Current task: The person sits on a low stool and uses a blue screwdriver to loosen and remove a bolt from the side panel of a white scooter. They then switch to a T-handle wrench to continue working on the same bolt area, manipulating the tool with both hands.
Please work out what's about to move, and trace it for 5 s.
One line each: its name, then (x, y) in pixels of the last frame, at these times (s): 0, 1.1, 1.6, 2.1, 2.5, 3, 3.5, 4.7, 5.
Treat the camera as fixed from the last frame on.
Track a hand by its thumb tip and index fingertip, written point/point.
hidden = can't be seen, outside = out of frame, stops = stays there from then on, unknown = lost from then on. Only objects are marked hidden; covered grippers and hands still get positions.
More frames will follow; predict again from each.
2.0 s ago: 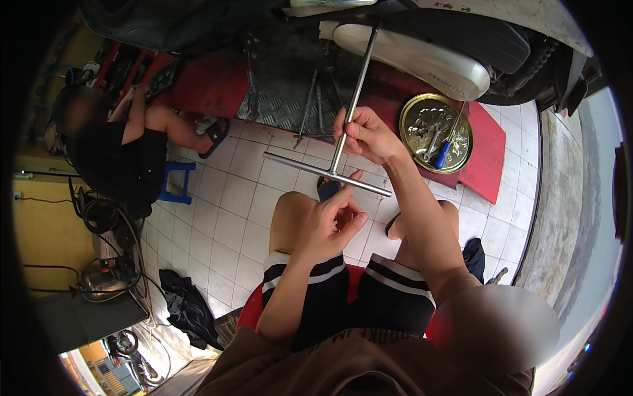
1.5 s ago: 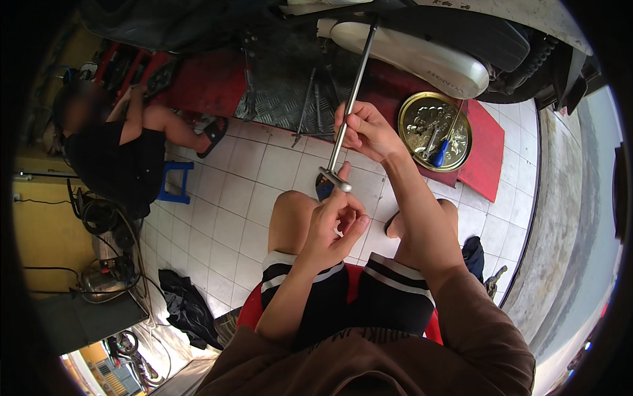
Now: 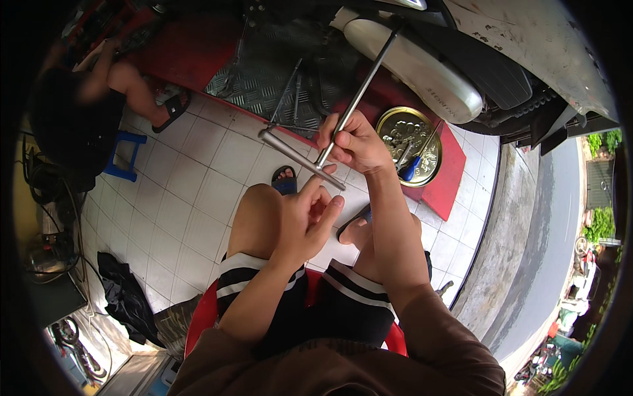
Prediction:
steel T-handle wrench: (350, 111) (344, 114) (349, 114) (366, 124) (370, 137) (375, 147) (338, 174) (385, 160) (402, 147)
left hand: (337, 199)/(327, 159) (335, 201)/(309, 152) (330, 193)/(321, 199) (290, 185)/(288, 192) (382, 49)/(373, 44) (405, 23)/(393, 15) (401, 122)/(395, 119) (380, 119)/(378, 113) (367, 178)/(360, 167)
right hand: (342, 135)/(323, 144) (350, 112)/(332, 126) (359, 105)/(330, 134) (371, 119)/(348, 152) (360, 167)/(362, 190) (369, 174)/(373, 195) (351, 194)/(356, 203) (390, 176)/(388, 179) (395, 157)/(394, 168)

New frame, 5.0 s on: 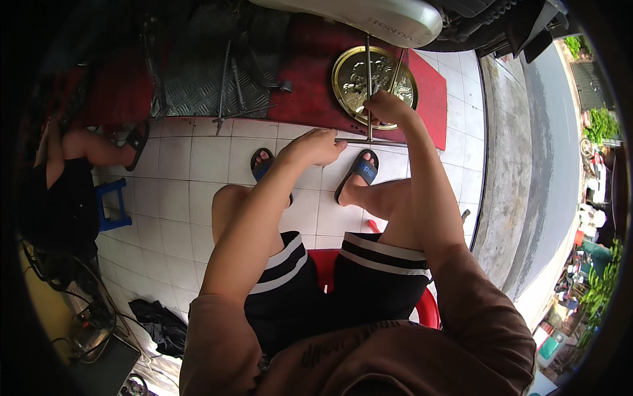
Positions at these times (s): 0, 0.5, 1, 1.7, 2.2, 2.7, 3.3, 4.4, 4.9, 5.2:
left hand: (340, 137)/(329, 128) (340, 138)/(335, 136) (347, 134)/(339, 126) (315, 153)/(317, 150) (380, 348)/(384, 338) (386, 362)/(383, 354) (278, 336)/(274, 330) (259, 341)/(258, 338) (297, 344)/(288, 341) (299, 349)/(289, 346)
right hand: (365, 105)/(369, 116) (368, 107)/(373, 105) (372, 105)/(375, 102) (419, 323)/(417, 321) (395, 351)/(400, 348) (396, 366)/(400, 368) (294, 347)/(290, 345) (335, 334)/(331, 303) (360, 334)/(349, 304) (354, 333)/(339, 304)

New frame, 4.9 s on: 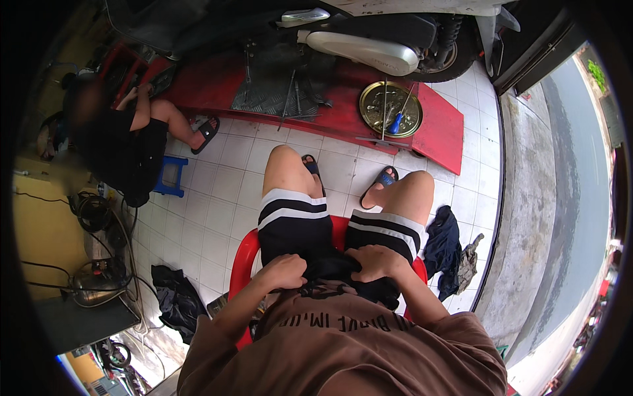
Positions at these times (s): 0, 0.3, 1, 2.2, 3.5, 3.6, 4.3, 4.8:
steel T-handle wrench: (385, 114) (385, 114) (385, 114) (376, 116) (368, 83) (366, 84) (378, 77) (364, 76)
left hand: (300, 281)/(293, 278) (300, 283)/(293, 280) (355, 144)/(352, 144) (354, 121)/(356, 121) (379, 110)/(372, 113) (379, 110)/(372, 113) (373, 139)/(368, 134) (380, 110)/(387, 130)
right hand: (355, 277)/(350, 253) (350, 275)/(343, 252) (391, 128)/(394, 132) (389, 134)/(394, 140) (384, 96)/(386, 110) (382, 95)/(383, 109) (389, 86)/(395, 99) (386, 84)/(394, 99)

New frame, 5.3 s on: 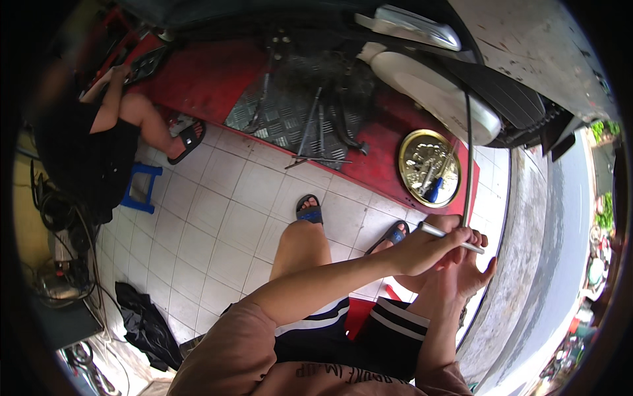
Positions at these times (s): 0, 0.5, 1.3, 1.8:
steel T-handle wrench: (470, 173) (467, 178) (446, 167) (465, 170)
left hand: (467, 230)/(466, 245) (447, 228)/(466, 242) (395, 211)/(411, 227) (452, 265)/(463, 218)
right hand: (495, 257)/(483, 244) (543, 239)/(504, 265) (457, 210)/(433, 210) (453, 194)/(432, 191)

